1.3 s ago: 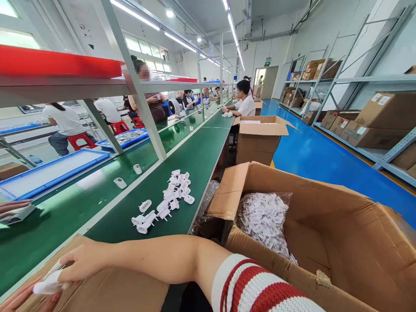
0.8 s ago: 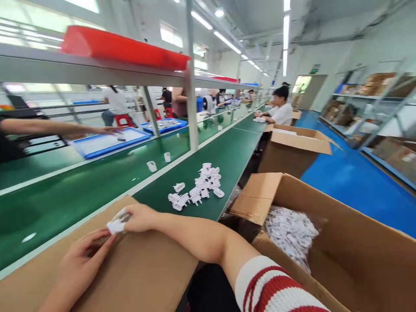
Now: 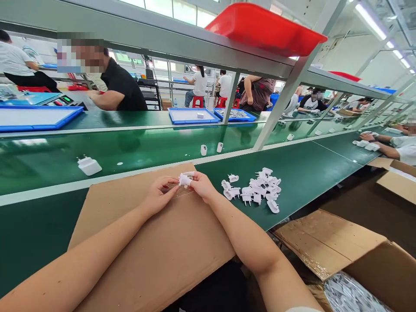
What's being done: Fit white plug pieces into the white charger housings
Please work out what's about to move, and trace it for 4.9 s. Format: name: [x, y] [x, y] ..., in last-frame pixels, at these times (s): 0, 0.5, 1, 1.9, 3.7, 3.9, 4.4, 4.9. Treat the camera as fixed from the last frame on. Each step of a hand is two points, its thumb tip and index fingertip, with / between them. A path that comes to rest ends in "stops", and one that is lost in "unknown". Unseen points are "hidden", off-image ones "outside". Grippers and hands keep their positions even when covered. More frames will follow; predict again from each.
white plug piece: [185, 179] [189, 182] [189, 185] [186, 173] hidden hidden [102, 158] [102, 158]
white charger housing: [203, 150] [203, 150] [203, 150] [182, 181] [108, 163] stops
white charger housing: [220, 147] [220, 147] [220, 147] [220, 147] hidden [151, 156] [175, 186] [185, 188]
left hand: [180, 185]/[179, 183] [175, 180]/[174, 178] [184, 159]/[190, 146] [186, 185]/[182, 177] unknown
right hand: [180, 181]/[180, 176] [184, 184]/[183, 181] [186, 189]/[183, 182] [187, 181]/[179, 175] [193, 180]/[186, 176] [196, 186]/[189, 175] [186, 175]/[188, 173] [189, 174]/[190, 171]

